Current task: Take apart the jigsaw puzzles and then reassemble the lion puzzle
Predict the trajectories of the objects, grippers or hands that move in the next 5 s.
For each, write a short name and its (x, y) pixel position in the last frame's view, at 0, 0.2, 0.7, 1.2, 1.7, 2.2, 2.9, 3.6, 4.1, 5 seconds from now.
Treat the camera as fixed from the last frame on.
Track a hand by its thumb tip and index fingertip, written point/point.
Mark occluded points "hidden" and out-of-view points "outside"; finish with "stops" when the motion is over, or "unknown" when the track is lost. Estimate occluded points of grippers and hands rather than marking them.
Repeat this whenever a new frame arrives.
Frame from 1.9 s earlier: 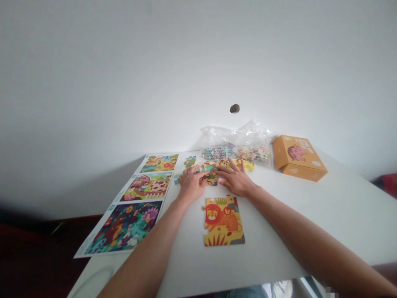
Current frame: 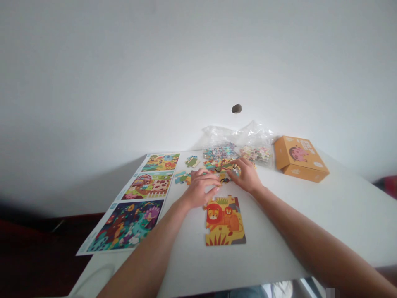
yellow puzzle piece with tree branch: (218, 166) (221, 166) (216, 173) (217, 173) (217, 171) (220, 177) (219, 174) (221, 172) (222, 175) (223, 179)
left hand: (217, 187)/(221, 187) (215, 186)/(219, 185) (217, 184)/(214, 165) (215, 182)/(213, 163) (218, 183)/(216, 169) (219, 185)/(218, 171) (217, 183)/(212, 174) (215, 180)/(215, 178) (216, 180)/(216, 180) (216, 179)/(216, 171)
right hand: (229, 170)/(229, 164) (232, 169)/(233, 163) (223, 179)/(221, 168) (223, 179)/(220, 167) (222, 174)/(222, 170) (226, 171)/(227, 167) (227, 173)/(225, 167) (223, 176)/(227, 177) (227, 169)/(228, 175) (225, 175)/(225, 169)

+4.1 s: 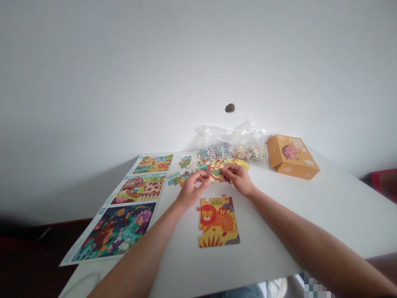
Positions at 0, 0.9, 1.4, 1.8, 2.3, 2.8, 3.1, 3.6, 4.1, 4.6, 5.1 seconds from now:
assembled lion puzzle section: (218, 221) (218, 221) (212, 224) (209, 226) stops
yellow puzzle piece with tree branch: (216, 175) (218, 179) (223, 178) (218, 188) (216, 192) stops
left hand: (210, 180)/(210, 180) (210, 179)/(211, 171) (217, 217)/(215, 172) (214, 209)/(217, 176) (214, 209)/(217, 178) (214, 208)/(217, 179) (213, 199)/(215, 182) (213, 200)/(214, 184) (210, 203)/(217, 195) (210, 204)/(214, 201) (210, 205)/(213, 201)
right hand: (221, 169)/(223, 175) (220, 175)/(219, 169) (226, 178)/(225, 171) (225, 186)/(217, 179) (221, 188)/(218, 184) (223, 188)/(218, 184) (223, 189)/(219, 185) (227, 181)/(227, 179) (224, 188)/(226, 187) (223, 188)/(225, 188) (233, 186)/(220, 183)

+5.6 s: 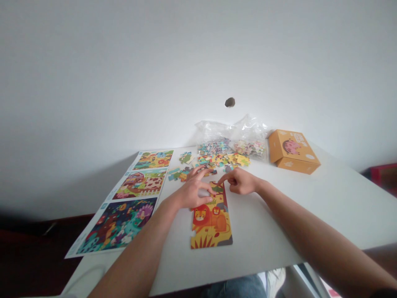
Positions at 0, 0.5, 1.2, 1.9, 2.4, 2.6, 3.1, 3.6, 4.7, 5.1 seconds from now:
assembled lion puzzle section: (211, 222) (211, 223) (215, 221) (215, 221) (214, 221) (219, 221) (220, 215) (224, 215) (229, 222) (229, 224)
yellow puzzle piece with tree branch: (217, 189) (217, 189) (215, 187) (218, 187) (219, 187) (223, 187) (226, 186) (229, 186) (230, 188) (229, 190)
left hand: (210, 199)/(214, 196) (212, 202)/(214, 198) (212, 198)/(215, 194) (212, 205)/(216, 195) (211, 211)/(217, 195) (214, 210)/(220, 196) (215, 213)/(223, 195) (220, 210)/(226, 197) (216, 218)/(232, 200) (219, 208)/(228, 199)
right hand: (235, 188)/(219, 187) (220, 213)/(211, 210) (223, 203)/(216, 198) (227, 192)/(222, 191) (229, 196)/(224, 191) (232, 182)/(232, 182) (245, 176)/(244, 172) (245, 175)/(245, 173) (231, 172)/(229, 171) (227, 171)/(225, 171)

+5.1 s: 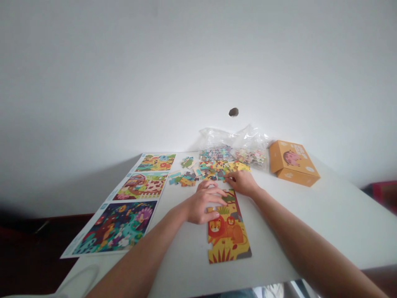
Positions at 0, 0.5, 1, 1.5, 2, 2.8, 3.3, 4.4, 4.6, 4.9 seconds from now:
assembled lion puzzle section: (227, 233) (228, 233) (228, 233) (221, 239) (212, 244) stops
yellow puzzle piece with tree branch: (228, 198) (228, 197) (228, 197) (223, 202) (219, 204) stops
left hand: (218, 216)/(227, 207) (202, 183)/(208, 178) (201, 183)/(194, 169) (202, 182)/(196, 171) (199, 180)/(195, 174) (204, 181)/(203, 173) (199, 180)/(200, 175) (210, 188)/(213, 179) stops
right hand: (228, 179)/(225, 179) (236, 172)/(237, 167) (232, 175)/(231, 169) (226, 211)/(219, 195) (224, 184)/(222, 179) (219, 184)/(218, 175) (223, 182)/(219, 176) (226, 183)/(217, 172) (230, 176)/(230, 166) (227, 180)/(224, 174)

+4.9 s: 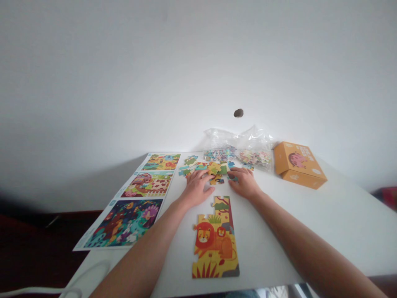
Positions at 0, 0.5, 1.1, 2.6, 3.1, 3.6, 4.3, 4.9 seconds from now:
yellow sun puzzle piece: (214, 168) (212, 167) (211, 168) (207, 166) stops
green and blue puzzle piece: hidden hidden hidden (228, 175) (229, 173) (219, 174) (214, 171) (218, 177)
blue and yellow puzzle piece: hidden (225, 170) (229, 175) (241, 172) (243, 171) (246, 169) stops
left hand: (213, 187)/(214, 177) (212, 187)/(214, 178) (208, 183)/(207, 178) (211, 186)/(213, 178) (211, 186)/(213, 178) (213, 181)/(217, 176) (208, 176)/(208, 168) (211, 178)/(212, 168)
right hand: (231, 180)/(227, 174) (228, 186)/(219, 181) (228, 183)/(230, 170) (238, 174)/(237, 168) (229, 177)/(231, 167) (221, 184)/(223, 171) (228, 177)/(224, 177) (224, 179)/(222, 178)

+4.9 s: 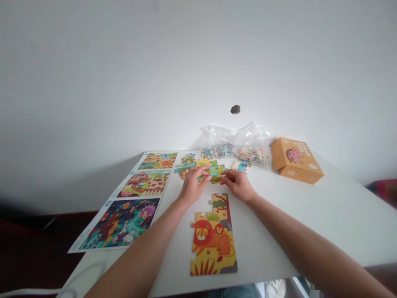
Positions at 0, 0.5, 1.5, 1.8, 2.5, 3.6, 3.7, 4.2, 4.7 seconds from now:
green and blue puzzle piece: (216, 174) (220, 170) (227, 169) (226, 169) (227, 168) hidden hidden hidden hidden
green foliage puzzle piece: (212, 165) (212, 165) (212, 165) (212, 165) (213, 165) (220, 165) (221, 166) (221, 166) hidden
left hand: (209, 176)/(210, 165) (206, 180)/(205, 173) (209, 180)/(206, 170) (208, 180)/(204, 169) (211, 183)/(213, 174) (200, 175)/(198, 169) (200, 176)/(198, 168) (199, 175)/(196, 169) (202, 177)/(201, 170)
right hand: (222, 176)/(220, 175) (228, 174)/(227, 163) (219, 185)/(217, 175) (220, 186)/(218, 176) (223, 183)/(220, 171) (222, 181)/(221, 170) (223, 180)/(222, 170) (218, 183)/(218, 172) (218, 182)/(219, 170)

